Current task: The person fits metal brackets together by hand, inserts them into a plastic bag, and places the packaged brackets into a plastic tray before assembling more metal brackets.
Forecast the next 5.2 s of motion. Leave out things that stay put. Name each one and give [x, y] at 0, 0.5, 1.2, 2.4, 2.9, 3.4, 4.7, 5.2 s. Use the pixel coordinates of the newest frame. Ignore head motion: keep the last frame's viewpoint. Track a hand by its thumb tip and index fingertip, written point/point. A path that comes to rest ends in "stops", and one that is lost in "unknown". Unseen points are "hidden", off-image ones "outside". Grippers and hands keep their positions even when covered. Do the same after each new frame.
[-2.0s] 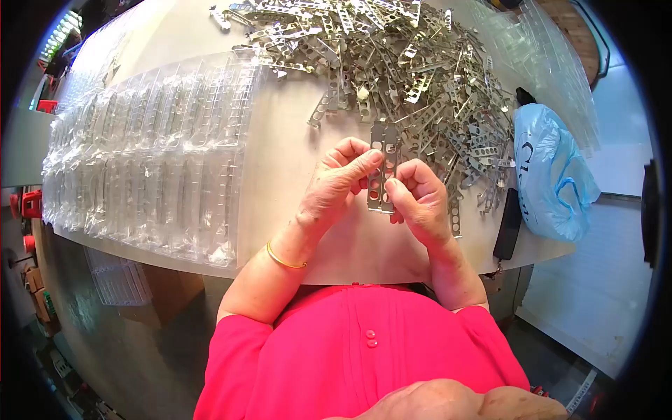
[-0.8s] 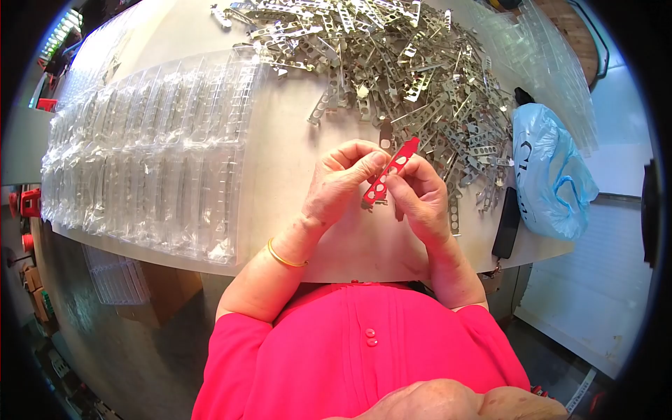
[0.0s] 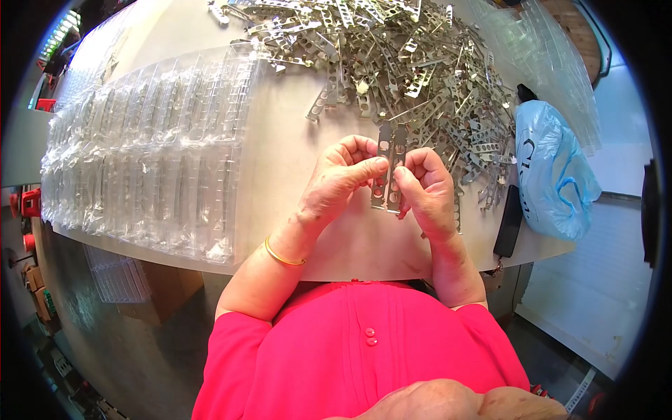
left hand: [383, 162]/[380, 150] [383, 161]/[384, 158] [384, 160]/[386, 160] [385, 162]/[386, 162] [385, 163]/[387, 163] [385, 163]/[386, 162] [378, 153]/[383, 161] [381, 157]/[376, 155]

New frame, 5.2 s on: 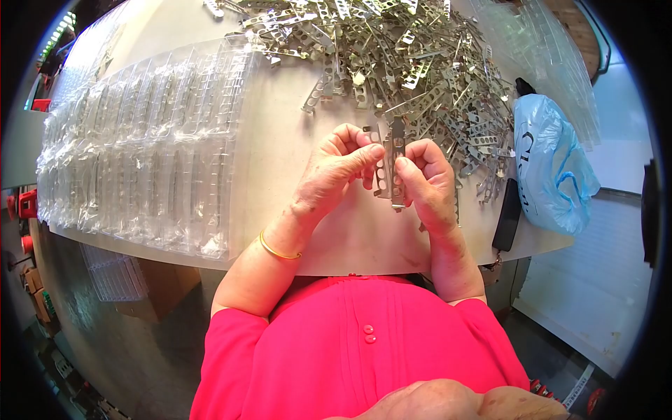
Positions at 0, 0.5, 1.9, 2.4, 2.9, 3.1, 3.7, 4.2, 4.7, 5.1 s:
perforated metal bracket: [379, 160] [383, 163] [384, 167] [375, 154] [383, 173] [382, 173] [394, 198] [401, 164] [399, 166] [398, 171]
perforated metal bracket: [398, 163] [394, 164] [389, 167] [379, 154] [386, 174] [385, 174] [396, 199] [402, 165] [400, 167] [399, 171]
left hand: [379, 148]/[373, 146] [384, 152]/[377, 146] [384, 161]/[396, 157] [369, 142]/[383, 136] [381, 157]/[395, 153] [382, 159]/[396, 154] [399, 189]/[405, 190] [403, 178]/[408, 189] [400, 176]/[401, 187] [401, 178]/[401, 190]
right hand: [403, 160]/[406, 161] [400, 158]/[401, 161] [394, 164]/[393, 168] [398, 184]/[407, 140] [376, 232]/[399, 127] [376, 226]/[397, 126] [408, 182]/[406, 156] [423, 171]/[423, 145] [599, 176]/[597, 170] [560, 149]/[563, 138]

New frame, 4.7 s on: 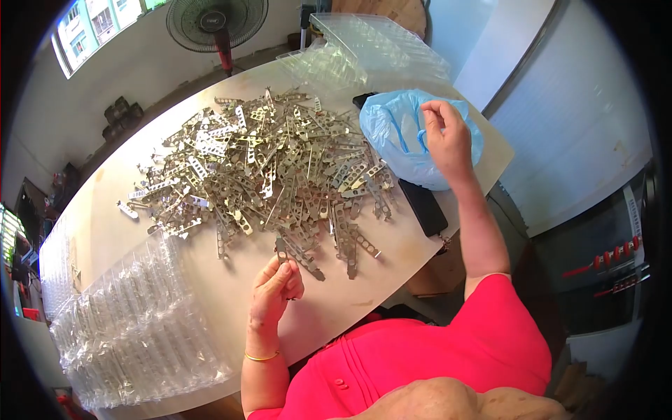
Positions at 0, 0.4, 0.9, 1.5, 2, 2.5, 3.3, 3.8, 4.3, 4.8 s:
perforated metal bracket: [282, 258] [284, 261] [287, 264] [282, 263] [277, 265] [273, 267] [259, 264] [257, 262] [251, 262] [250, 262]
perforated metal bracket: [284, 258] [285, 261] [288, 264] [283, 262] [278, 264] [273, 266] [260, 263] [257, 261] [251, 262] [250, 262]
small clear plastic bag: hidden hidden hidden [417, 126] [309, 233] [294, 226] [286, 204] [294, 214] [293, 217] [291, 222]
left hand: [286, 264]/[295, 268] [289, 264]/[297, 270] [291, 265]/[299, 272] [286, 264]/[295, 269] [276, 261]/[291, 263] [283, 263]/[287, 262] [267, 258]/[275, 255] [269, 255]/[274, 259] [257, 255]/[268, 253] [257, 254]/[263, 246]
right hand: [431, 111]/[428, 108] [405, 124]/[405, 111] [395, 127]/[391, 121] [444, 111]/[444, 105] [326, 276]/[317, 276] [312, 267]/[312, 249] [292, 215]/[297, 218] [294, 207]/[295, 209] [293, 212]/[294, 213] [315, 188]/[305, 198]

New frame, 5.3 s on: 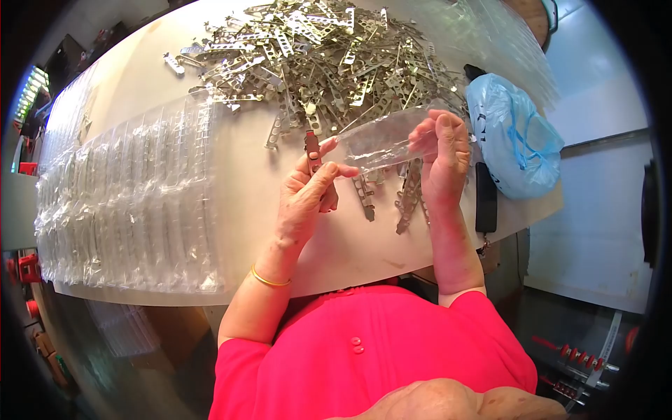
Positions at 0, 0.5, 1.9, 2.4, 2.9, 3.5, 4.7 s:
perforated metal bracket: [316, 166] [317, 167] [350, 195] [350, 192] [351, 191] [358, 193] [362, 192]
perforated metal bracket: [317, 166] [318, 167] [351, 195] [351, 192] [352, 191] [359, 193] [363, 192]
small clear plastic bag: [386, 142] [400, 129] [395, 138] [392, 145] [387, 150] [385, 160] [376, 183]
left hand: [331, 164]/[336, 143] [332, 166]/[339, 147] [346, 177]/[354, 184] [347, 182]/[351, 189] [346, 173]/[351, 184] [346, 185]/[349, 192] [355, 199]/[362, 196]
right hand: [446, 120]/[431, 118] [417, 122]/[411, 124] [367, 170]/[368, 172] [355, 191]/[363, 185] [350, 195]/[361, 196] [358, 195]/[361, 177] [363, 208]/[358, 166]

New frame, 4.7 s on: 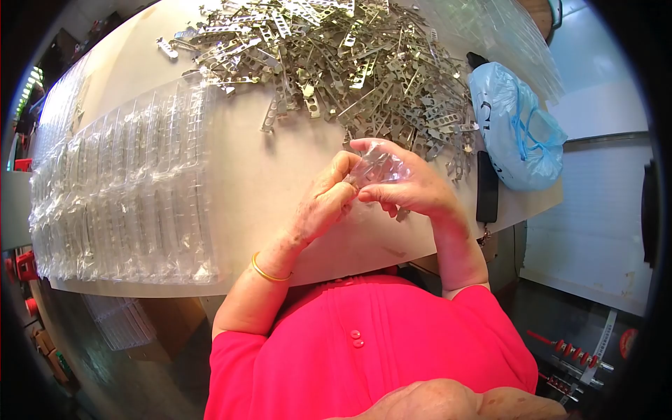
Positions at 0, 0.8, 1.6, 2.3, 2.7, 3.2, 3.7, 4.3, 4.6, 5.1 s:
perforated metal bracket: [362, 177] [372, 175] [385, 158] [395, 146] [390, 157] [388, 153] [393, 159] [387, 162] [400, 170] [409, 192]
perforated metal bracket: [363, 177] [373, 175] [386, 159] [395, 147] [390, 158] [388, 154] [393, 160] [387, 163] [401, 171] [409, 194]
small clear plastic bag: [377, 168] [378, 171] [385, 166] [382, 150] [384, 162] [381, 160] [379, 167] [384, 168] [390, 172] [398, 192]
left hand: [355, 185]/[362, 181] [358, 172]/[365, 178] [358, 172]/[360, 165] [337, 156]/[335, 145] [354, 163]/[353, 152] [339, 155]/[333, 152] [357, 168]/[351, 153] [354, 166]/[346, 165] [352, 162]/[343, 161] [359, 171]/[355, 155]
right hand: [364, 194]/[358, 150] [379, 169]/[380, 170] [418, 139]/[414, 147] [429, 138]/[424, 140] [418, 149]/[417, 150] [421, 144]/[417, 147] [415, 155]/[415, 155] [413, 157]/[417, 153] [424, 163]/[429, 158] [432, 184]/[441, 182]

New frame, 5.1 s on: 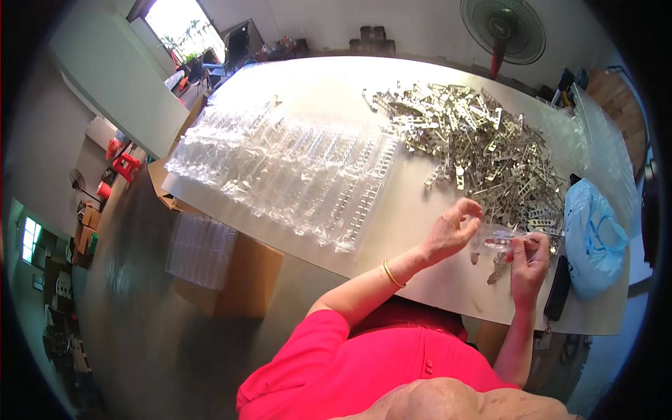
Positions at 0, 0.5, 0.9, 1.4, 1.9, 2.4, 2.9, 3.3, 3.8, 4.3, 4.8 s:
perforated metal bracket: [504, 243] [494, 246] [478, 230] [476, 223] [478, 227] [476, 225] [477, 224] [475, 222] [473, 224] [477, 235] [454, 248]
perforated metal bracket: [504, 244] [494, 247] [479, 231] [477, 224] [479, 227] [477, 225] [477, 224] [476, 222] [474, 224] [478, 235] [454, 249]
small clear plastic bag: [498, 240] [494, 245] [485, 228] [482, 220] [483, 224] [482, 222] [482, 222] [481, 220] [478, 221] [480, 230] [455, 248]
left hand: [479, 222]/[479, 213] [480, 259]/[479, 254] [470, 240]/[467, 247] [468, 236]/[465, 243] [466, 238]/[464, 245] [466, 236]/[464, 243] [467, 236]/[465, 243] [466, 236]/[464, 243] [465, 237]/[464, 243] [466, 246]/[467, 251] [435, 260]/[435, 255]
right hand: [519, 240]/[525, 240] [494, 249]/[500, 245] [528, 306]/[535, 285] unknown

